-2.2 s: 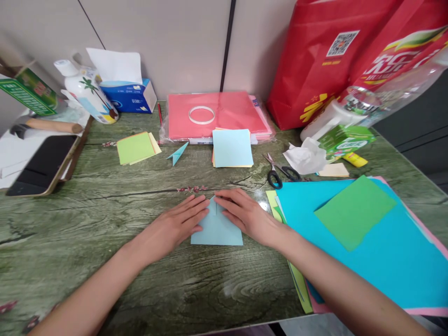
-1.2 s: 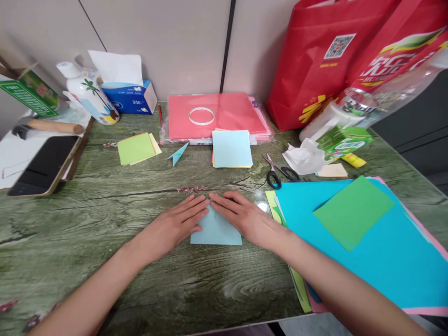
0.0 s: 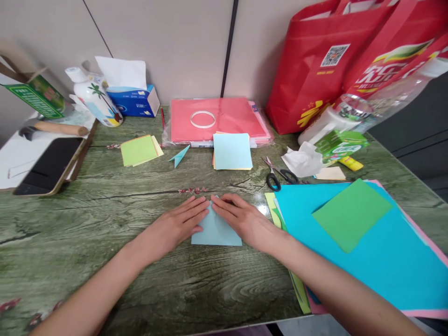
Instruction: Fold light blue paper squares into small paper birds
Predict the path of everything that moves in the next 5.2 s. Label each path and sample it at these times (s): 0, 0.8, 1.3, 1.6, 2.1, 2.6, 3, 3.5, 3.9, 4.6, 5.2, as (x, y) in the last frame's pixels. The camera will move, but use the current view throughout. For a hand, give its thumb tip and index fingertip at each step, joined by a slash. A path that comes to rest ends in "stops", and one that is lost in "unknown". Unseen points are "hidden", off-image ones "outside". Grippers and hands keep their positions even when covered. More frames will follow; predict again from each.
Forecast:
left hand: (201, 229)/(215, 211) (197, 226)/(206, 212) (196, 226)/(206, 214) (195, 226)/(206, 214) (199, 228)/(210, 212) (199, 227)/(210, 212) (200, 226)/(205, 211) (198, 225)/(200, 218) (198, 226)/(191, 231) (185, 225)/(210, 221) (200, 252)/(206, 233)
right hand: (226, 218)/(210, 206) (225, 219)/(209, 207) (222, 218)/(203, 209) (221, 217)/(204, 207) (228, 212)/(208, 196) (226, 212)/(207, 204) (224, 214)/(206, 205) (225, 214)/(206, 204) stops

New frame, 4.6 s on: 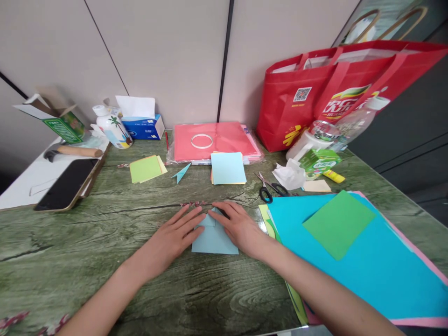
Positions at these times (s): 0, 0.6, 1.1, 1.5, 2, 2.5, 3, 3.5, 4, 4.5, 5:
light blue folded paper square: (214, 235) (215, 235) (216, 235) (216, 231) (209, 225) stops
left hand: (187, 235)/(210, 231) (201, 261)/(207, 243) (195, 247)/(206, 243) (199, 245)/(208, 240) (201, 239)/(199, 239) (201, 241)/(210, 236) (200, 243)/(204, 241) (199, 241)/(208, 233) (198, 234)/(206, 219) stops
right hand: (225, 222)/(209, 214) (226, 224)/(208, 213) (225, 223)/(209, 213) (228, 221)/(214, 209) (212, 251)/(216, 242) (218, 242)/(208, 241) (215, 247)/(208, 242) stops

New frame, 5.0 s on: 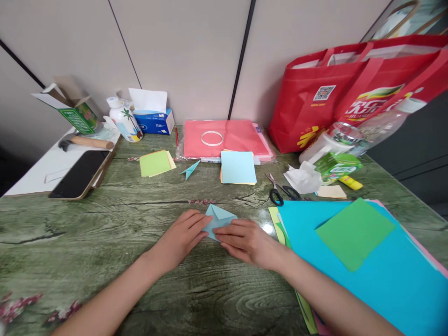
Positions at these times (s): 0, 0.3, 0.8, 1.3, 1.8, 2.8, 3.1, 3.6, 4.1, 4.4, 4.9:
left hand: (206, 234)/(215, 220) (207, 232)/(216, 221) (207, 229)/(217, 230) (207, 230)/(217, 230) (205, 230)/(213, 222) (206, 229)/(219, 230) (206, 230)/(220, 232) (205, 230)/(218, 234) (205, 230)/(220, 231) stops
right hand: (223, 246)/(214, 242) (223, 246)/(215, 243) (222, 247)/(217, 245) (222, 249)/(216, 245) (222, 249)/(217, 245) (222, 249)/(216, 245) (230, 240)/(213, 238) (225, 242)/(207, 239) (239, 236)/(224, 242) (243, 226)/(232, 224) (237, 222)/(235, 212)

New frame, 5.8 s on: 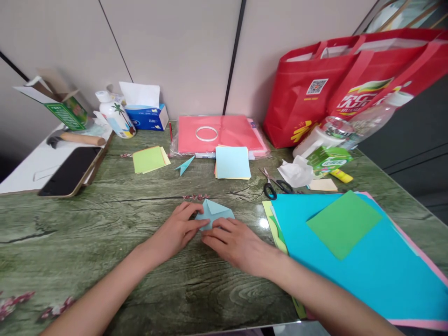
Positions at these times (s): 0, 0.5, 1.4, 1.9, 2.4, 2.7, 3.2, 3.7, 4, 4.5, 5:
left hand: (199, 225)/(213, 226) (199, 225)/(213, 226) (195, 227)/(212, 217) (191, 222)/(202, 218) (201, 236)/(205, 234) (203, 238)/(208, 238) (205, 240)/(216, 237) (205, 239)/(217, 236) (205, 239)/(214, 224) (205, 237)/(209, 236) (205, 237)/(212, 236)
right hand: (214, 248)/(206, 243) (216, 256)/(227, 256) (228, 227)/(216, 224) (231, 226)/(224, 229) (220, 250)/(219, 240) (217, 236)/(216, 229) (219, 231)/(217, 233) (219, 236)/(213, 233) stops

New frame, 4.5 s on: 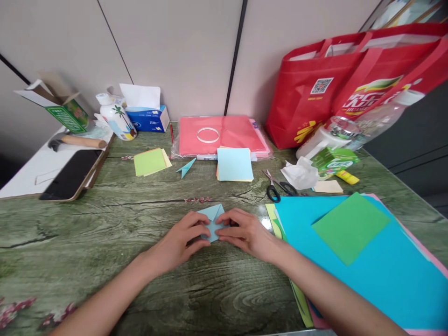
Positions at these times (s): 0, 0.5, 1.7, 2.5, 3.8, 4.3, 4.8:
left hand: (207, 242)/(211, 240) (207, 241)/(215, 241) (209, 239)/(212, 240) (208, 241)/(212, 245) (209, 242)/(223, 239) (209, 242)/(221, 241) (207, 245)/(213, 248)
right hand: (222, 239)/(216, 238) (222, 238)/(217, 238) (221, 236)/(216, 237) (231, 228)/(222, 225) (230, 231)/(227, 231) (231, 231)/(225, 227) (235, 232)/(225, 231)

